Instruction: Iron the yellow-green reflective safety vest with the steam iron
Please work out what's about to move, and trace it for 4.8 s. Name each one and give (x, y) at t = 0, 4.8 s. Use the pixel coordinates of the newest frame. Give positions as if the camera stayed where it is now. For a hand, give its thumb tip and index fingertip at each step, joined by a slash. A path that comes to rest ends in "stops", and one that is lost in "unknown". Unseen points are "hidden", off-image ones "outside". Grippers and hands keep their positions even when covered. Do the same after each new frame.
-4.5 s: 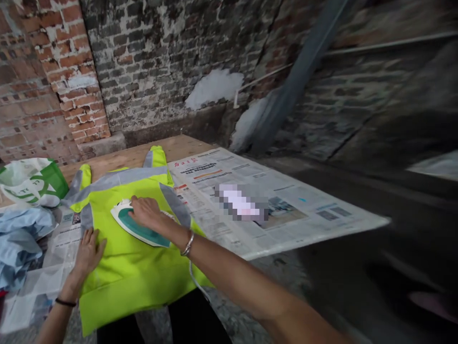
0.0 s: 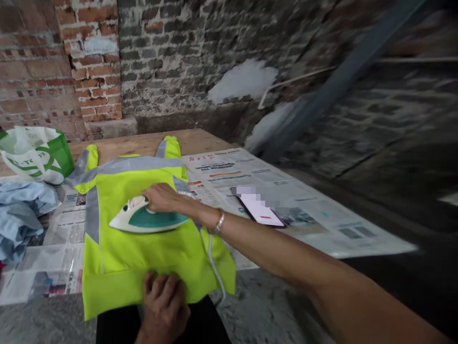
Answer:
white and teal steam iron: (147, 217) (141, 194)
right hand: (149, 206)/(146, 203) (144, 180)/(140, 179)

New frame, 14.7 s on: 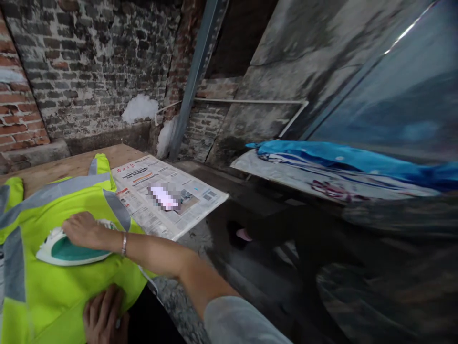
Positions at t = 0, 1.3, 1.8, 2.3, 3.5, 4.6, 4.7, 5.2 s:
white and teal steam iron: (74, 247) (84, 256) (83, 216) (88, 217) (89, 206) (66, 216) (67, 215) (91, 274)
right hand: (67, 230)/(69, 235) (86, 238)/(84, 237) (81, 204)/(78, 202) (85, 209)/(83, 206) (86, 198)/(85, 195) (63, 203)/(63, 203) (64, 204)/(63, 202) (88, 255)/(86, 252)

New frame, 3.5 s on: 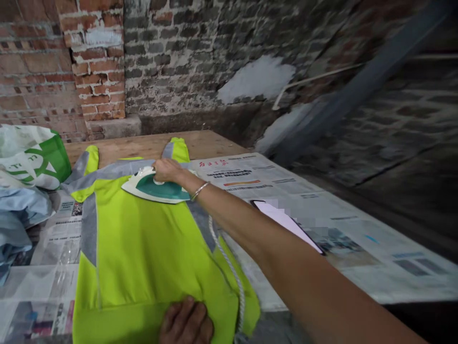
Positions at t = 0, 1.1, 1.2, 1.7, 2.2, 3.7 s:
white and teal steam iron: (156, 187) (132, 190) (133, 189) (155, 267) (145, 183) (145, 175)
right hand: (156, 178)/(154, 174) (132, 176)/(130, 175) (133, 178)/(131, 174) (156, 246)/(151, 239) (150, 168)/(145, 168) (147, 158)/(144, 162)

